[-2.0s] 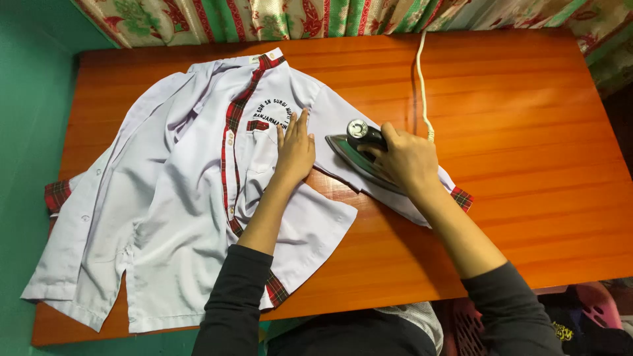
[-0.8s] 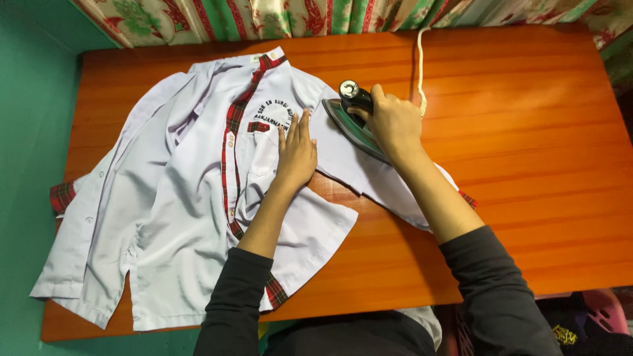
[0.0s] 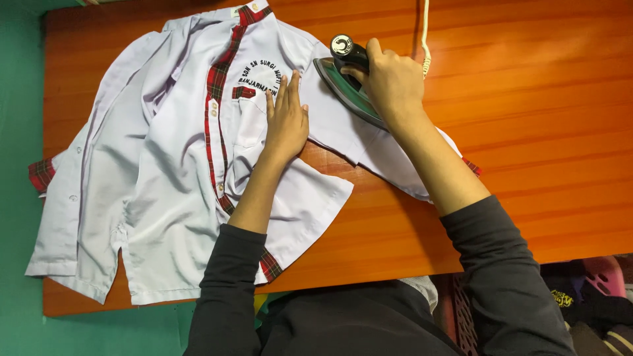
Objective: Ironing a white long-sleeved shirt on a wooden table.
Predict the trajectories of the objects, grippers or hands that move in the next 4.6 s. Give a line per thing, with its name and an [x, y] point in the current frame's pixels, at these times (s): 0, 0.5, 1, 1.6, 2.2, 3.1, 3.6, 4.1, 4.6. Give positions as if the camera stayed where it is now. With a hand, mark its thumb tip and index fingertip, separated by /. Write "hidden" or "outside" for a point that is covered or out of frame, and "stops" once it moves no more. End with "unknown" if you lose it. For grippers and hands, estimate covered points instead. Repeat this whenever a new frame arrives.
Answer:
green and black clothes iron: [352, 86] [356, 100] [356, 100] [357, 101] [367, 118] [374, 114] [375, 145] [398, 132] [385, 142]
right hand: [342, 71]/[376, 60] [345, 89]/[379, 77] [348, 91]/[381, 77] [348, 92]/[381, 76] [362, 111]/[394, 97] [369, 104]/[401, 92] [372, 138]/[402, 125] [394, 123]/[429, 116] [379, 138]/[412, 124]

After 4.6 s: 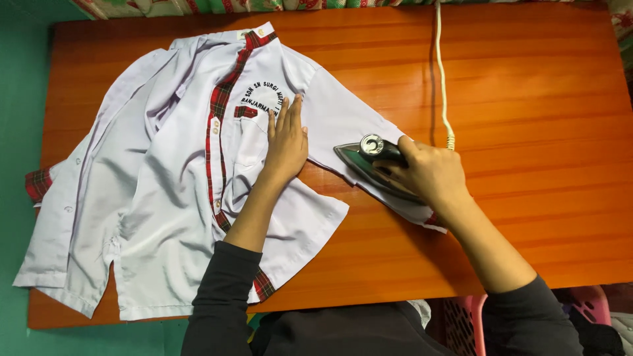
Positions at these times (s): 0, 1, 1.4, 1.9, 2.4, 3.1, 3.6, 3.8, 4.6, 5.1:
green and black clothes iron: [382, 168] [373, 154] [368, 132] [355, 138] [349, 112] [359, 136] [400, 143] [392, 153] [398, 151] [357, 134]
left hand: [305, 131]/[298, 97] [306, 129]/[297, 97] [305, 129]/[294, 99] [301, 129]/[287, 99] [302, 131]/[285, 99] [302, 132]/[285, 99] [302, 132]/[285, 100] [302, 131]/[284, 100] [303, 130]/[284, 101] [302, 130]/[276, 98]
right hand: [376, 164]/[408, 153] [367, 148]/[398, 135] [363, 123]/[394, 112] [347, 131]/[377, 117] [339, 100]/[371, 89] [351, 127]/[382, 117] [394, 132]/[425, 127] [386, 145]/[418, 135] [393, 140]/[425, 134] [348, 125]/[379, 112]

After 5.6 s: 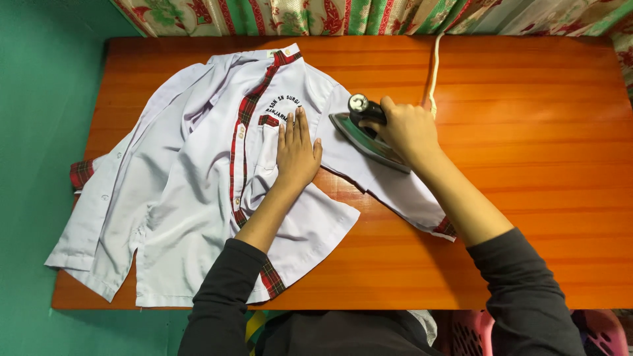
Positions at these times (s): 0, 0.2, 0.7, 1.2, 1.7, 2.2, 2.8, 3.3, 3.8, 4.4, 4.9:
green and black clothes iron: [370, 135] [373, 147] [380, 169] [402, 172] [388, 175] [406, 165] [388, 177] [408, 161] [385, 173] [401, 155] [367, 137]
right hand: [361, 124]/[390, 116] [367, 139]/[395, 129] [375, 165]/[405, 152] [396, 166]/[427, 158] [382, 170]/[412, 158] [402, 158]/[433, 154] [383, 172]/[414, 160] [403, 152]/[435, 148] [383, 165]/[411, 156] [396, 148]/[426, 143] [362, 129]/[390, 118]

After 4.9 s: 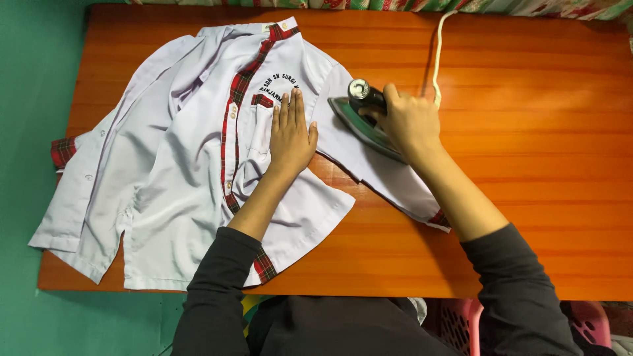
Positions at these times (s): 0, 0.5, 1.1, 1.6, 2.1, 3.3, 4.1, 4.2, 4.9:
green and black clothes iron: [368, 121] [370, 111] [406, 149] [388, 170] [405, 160] [380, 130] [485, 123] [504, 123] [560, 94]
right hand: [362, 112]/[393, 102] [363, 96]/[394, 90] [400, 137]/[435, 138] [384, 163]/[415, 154] [402, 151]/[436, 147] [374, 120]/[406, 111] [499, 117]/[521, 110] [521, 116]/[540, 112] [587, 106]/[583, 109]

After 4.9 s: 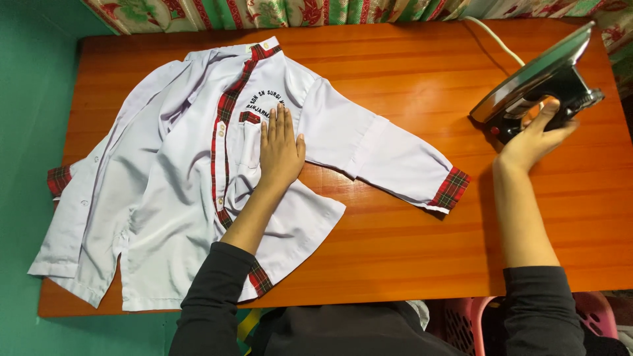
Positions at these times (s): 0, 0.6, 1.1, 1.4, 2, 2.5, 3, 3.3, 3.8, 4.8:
green and black clothes iron: [534, 91] [529, 103] stops
left hand: [301, 136]/[285, 108] [303, 137]/[285, 108] [334, 144]/[329, 114] [372, 162]/[368, 140] [370, 158]/[364, 139] [372, 157]/[362, 148] [363, 146]/[359, 144] [358, 128]/[353, 113] [314, 98]/[325, 75] [350, 129]/[343, 95]
right hand: [560, 100]/[558, 103] [539, 120]/[547, 116] [532, 118]/[553, 120] [515, 142]/[548, 145] [381, 159]/[382, 138] [381, 159]/[376, 141] [380, 158]/[375, 138] [382, 160]/[378, 140] [397, 171]/[414, 136] [382, 167]/[414, 136]

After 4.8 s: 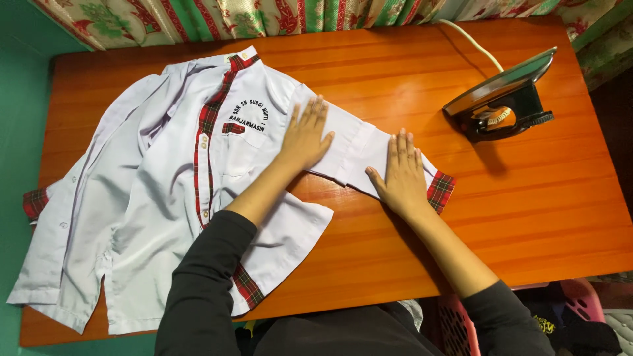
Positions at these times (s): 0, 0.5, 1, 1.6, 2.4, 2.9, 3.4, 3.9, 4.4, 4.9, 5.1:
left hand: [333, 133]/[324, 100] [333, 138]/[327, 104] [340, 149]/[332, 115] [322, 124]/[309, 92] [399, 200]/[401, 160] [395, 194]/[398, 154] [347, 138]/[342, 108] [311, 117]/[301, 87] [342, 142]/[334, 108] [295, 106]/[281, 80] [334, 135]/[331, 102]
right hand: [367, 168]/[396, 136] [366, 171]/[393, 137] [367, 173]/[395, 136] [375, 179]/[411, 144] [517, 130]/[550, 118] [524, 132]/[588, 128] [349, 172]/[365, 138] [369, 175]/[400, 143] [353, 166]/[367, 134] [370, 174]/[394, 143] [361, 164]/[377, 134]

